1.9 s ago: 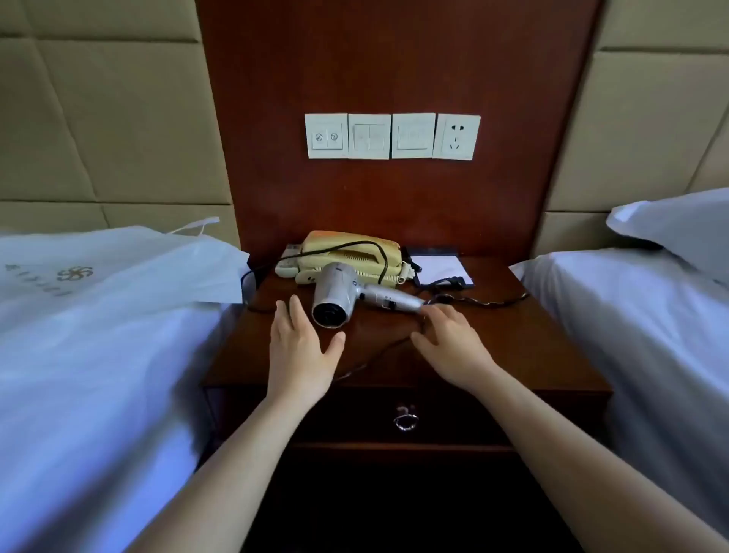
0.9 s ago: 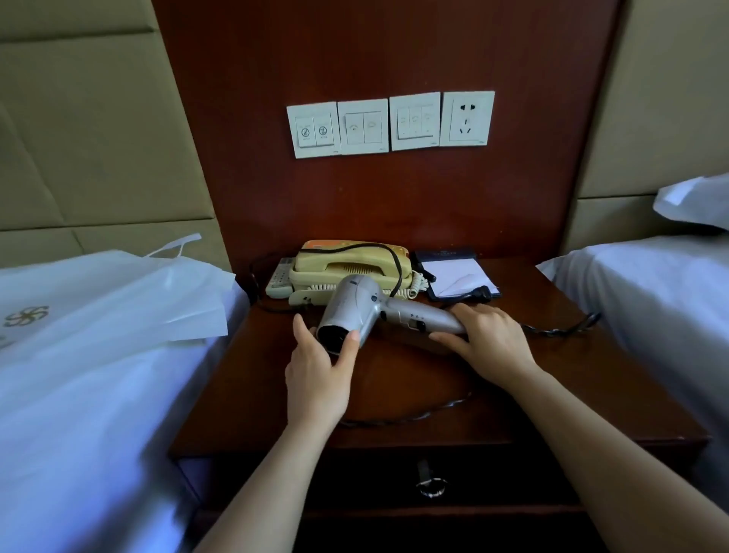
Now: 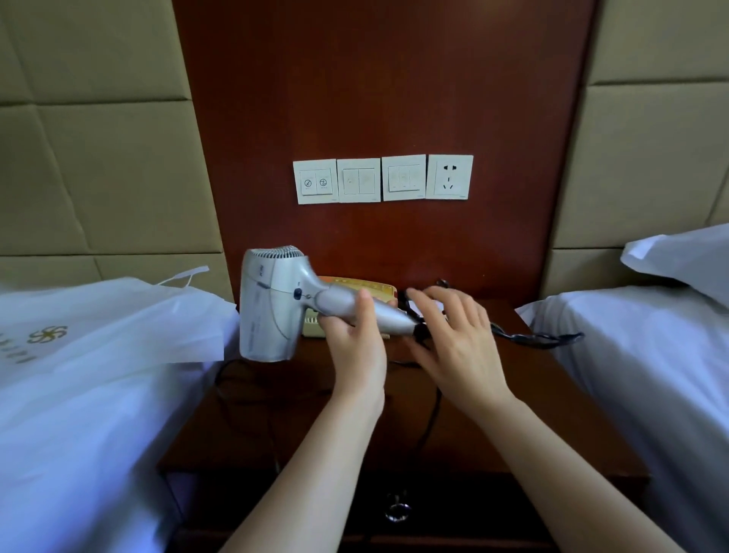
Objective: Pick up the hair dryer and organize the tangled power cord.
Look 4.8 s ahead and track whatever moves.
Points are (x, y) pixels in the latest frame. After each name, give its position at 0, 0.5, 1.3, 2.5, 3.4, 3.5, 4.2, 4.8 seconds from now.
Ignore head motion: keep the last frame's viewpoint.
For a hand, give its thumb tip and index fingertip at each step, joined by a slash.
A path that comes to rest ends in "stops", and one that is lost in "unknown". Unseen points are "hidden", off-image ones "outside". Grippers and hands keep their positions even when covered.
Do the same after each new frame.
silver hair dryer: (301, 296) (232, 299) (212, 342) (214, 335) (224, 331) (228, 327) (208, 328) (201, 323)
black power cord: (513, 337) (400, 364) (421, 356) (395, 326) (380, 313) (369, 321) (371, 358) (375, 366)
left hand: (367, 283)/(352, 292) (298, 304)/(285, 304) (280, 334)/(279, 334) (273, 336)/(275, 334) (279, 330)/(257, 336) (283, 328)/(256, 330) (260, 341)/(256, 342) (248, 338)/(247, 345)
right hand: (411, 334)/(415, 291) (436, 369)/(443, 328) (459, 372)/(477, 389) (469, 250)/(450, 238) (373, 267)/(366, 263) (371, 269)/(360, 274) (316, 412)/(304, 436) (290, 448)/(321, 445)

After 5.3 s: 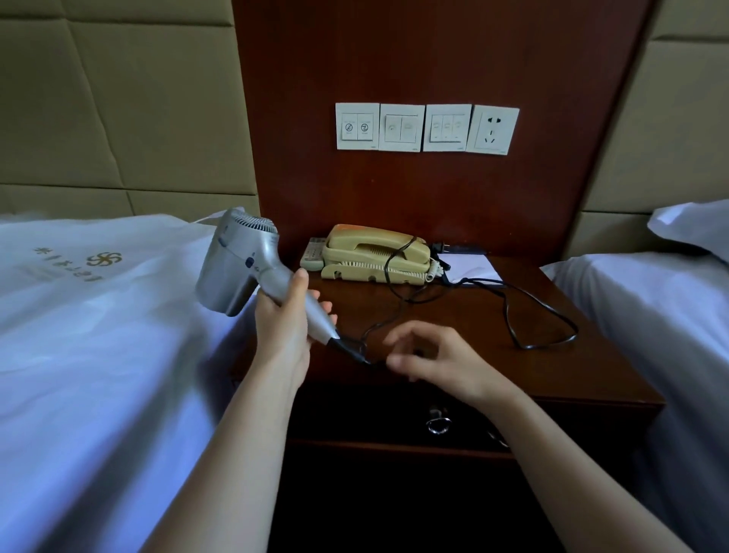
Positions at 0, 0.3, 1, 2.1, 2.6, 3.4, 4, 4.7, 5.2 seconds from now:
silver hair dryer: (253, 265) (258, 274) (250, 271) (303, 273) (300, 275) (292, 278) (248, 260) (266, 244) (329, 260)
black power cord: (444, 290) (429, 348) (400, 303) (437, 298) (434, 301) (437, 295) (429, 283) (416, 330) (428, 332)
left hand: (303, 269)/(306, 277) (303, 271)/(306, 274) (291, 277)/(295, 289) (339, 301)/(326, 300) (337, 291)/(333, 301) (333, 282)/(336, 296) (293, 273)/(293, 283) (302, 286)/(291, 280) (333, 316)/(329, 292)
right hand: (388, 353)/(385, 349) (403, 306)/(351, 351) (393, 324)/(415, 364) (412, 322)/(447, 294) (397, 327)/(402, 321) (400, 309)/(391, 285) (370, 319)/(379, 315) (398, 313)/(437, 337) (382, 339)/(423, 341)

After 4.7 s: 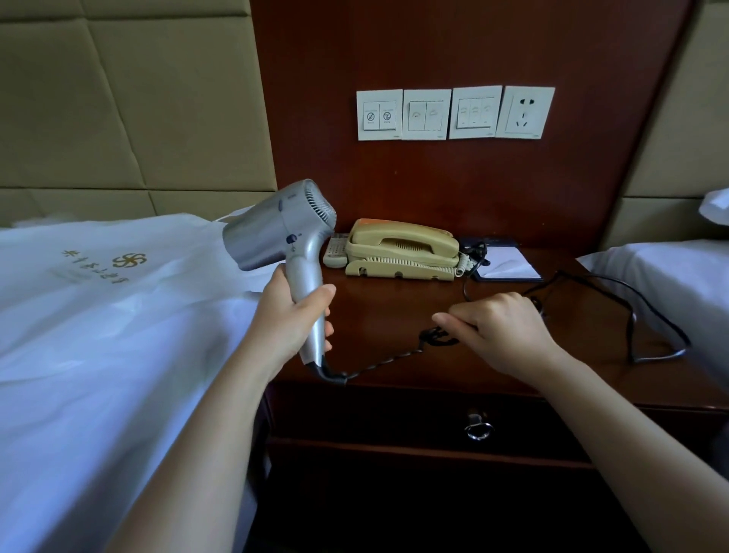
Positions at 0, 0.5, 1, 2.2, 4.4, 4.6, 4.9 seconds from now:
silver hair dryer: (294, 241) (359, 256) (375, 277) (446, 345) hidden (389, 250) (332, 254)
black power cord: (456, 331) (469, 332) (463, 315) (479, 303) (515, 305) (518, 303) (486, 317)
left hand: (332, 285)/(320, 278) (365, 315)/(360, 291) (380, 319)/(367, 306) (415, 355)/(411, 368) unknown
right hand: (436, 312)/(479, 337) (420, 340)/(463, 342) (433, 316)/(473, 317) (455, 303)/(473, 284) (547, 286)/(547, 306) (534, 286)/(540, 302) (487, 316)/(486, 320)

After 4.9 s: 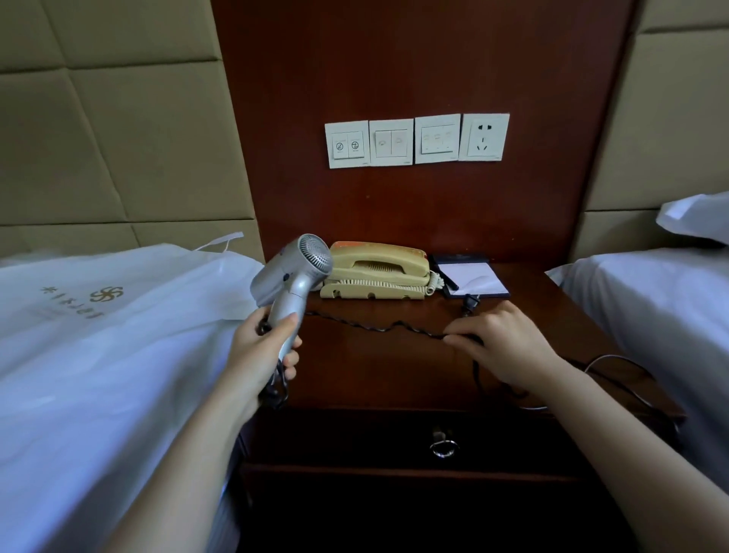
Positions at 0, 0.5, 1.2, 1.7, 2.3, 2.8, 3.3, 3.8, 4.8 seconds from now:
silver hair dryer: (293, 283) (329, 257) (337, 287) (350, 284) (338, 292) (376, 315) (435, 348) (326, 259) (360, 280)
black power cord: (444, 336) (451, 337) (472, 333) (440, 344) (393, 337) (451, 310) (520, 369) (447, 325) (358, 340)
left hand: (296, 314)/(295, 314) (337, 301)/(338, 309) (330, 327)/(315, 321) (338, 305)/(335, 328) (305, 310)/(317, 333) (330, 322)/(342, 332) (377, 349)/(387, 388) (308, 304)/(333, 315) (344, 320)/(340, 330)
right hand: (444, 335)/(446, 339) (399, 361)/(389, 342) (338, 338)/(358, 345) (311, 369)/(323, 360) (383, 337)/(416, 354) (421, 293)/(462, 309) (458, 295)/(473, 310) (423, 320)/(434, 341) (339, 346)/(372, 352)

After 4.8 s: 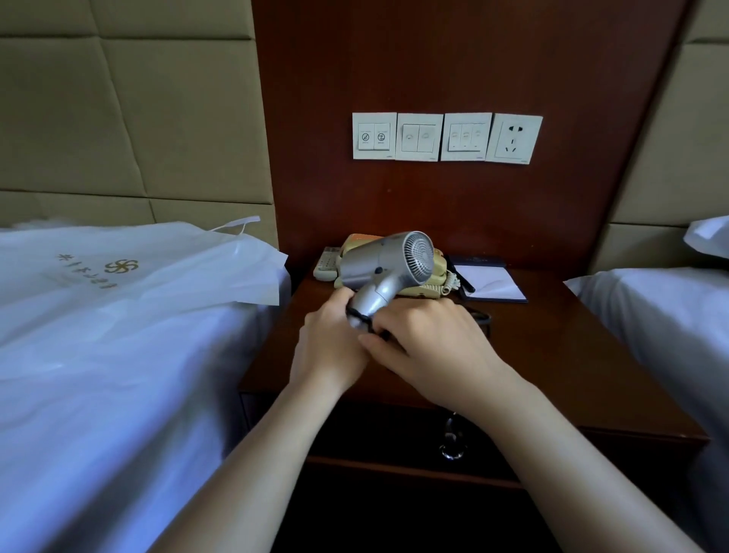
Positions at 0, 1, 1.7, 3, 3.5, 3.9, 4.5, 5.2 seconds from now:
silver hair dryer: (384, 271) (300, 272) (354, 251) (456, 337) (432, 291) (372, 265) (322, 265) (411, 293)
black power cord: (382, 331) (408, 313) (420, 333) (498, 285) (531, 367) (458, 322) (433, 322) (479, 312)
left hand: (365, 310)/(359, 321) (281, 293)/(294, 306) (347, 274)/(367, 294) (403, 335)/(398, 360) (386, 309)/(416, 347) (339, 284)/(367, 311) (294, 284)/(335, 306) (379, 327)/(382, 336)
right hand: (363, 335)/(394, 345) (445, 299)/(463, 314) (399, 332)/(399, 342) (523, 255)/(555, 299) (490, 297)/(524, 334) (455, 309)/(502, 342) (416, 319)/(454, 340) (370, 336)/(382, 346)

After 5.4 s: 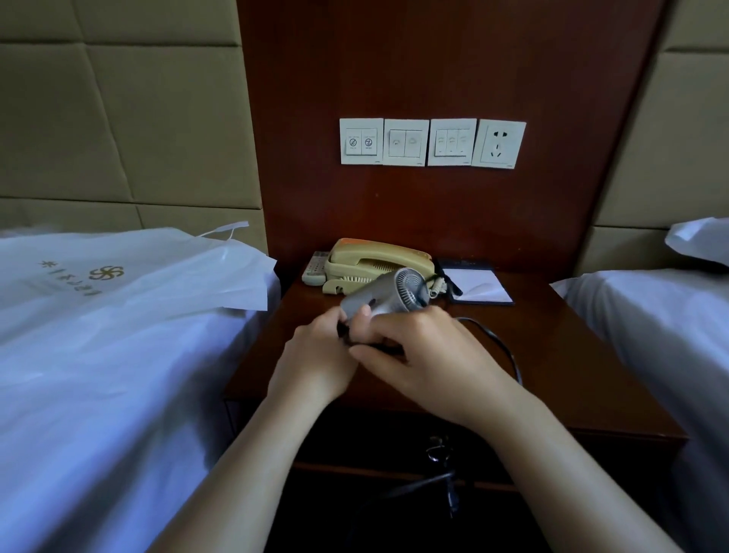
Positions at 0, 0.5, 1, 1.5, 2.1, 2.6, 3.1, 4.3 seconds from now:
silver hair dryer: (385, 296) (335, 302) (346, 309) (396, 375) (376, 283) (331, 276) (352, 296) (401, 316)
black power cord: (467, 323) (398, 354) (444, 319) (452, 315) (475, 362) (404, 368) (387, 334) (404, 338)
left hand: (363, 311)/(350, 336) (315, 305)/(306, 321) (318, 314)/(313, 331) (345, 353)/(341, 371) (338, 314)/(347, 334) (296, 294)/(330, 320) (328, 305)/(341, 333) (375, 336)/(366, 356)
right hand: (348, 347)/(370, 358) (380, 352)/(423, 374) (448, 311)/(470, 326) (447, 313)/(475, 333) (446, 341)/(450, 358) (398, 366)/(419, 380) (397, 332)/(409, 343) (383, 348)/(405, 361)

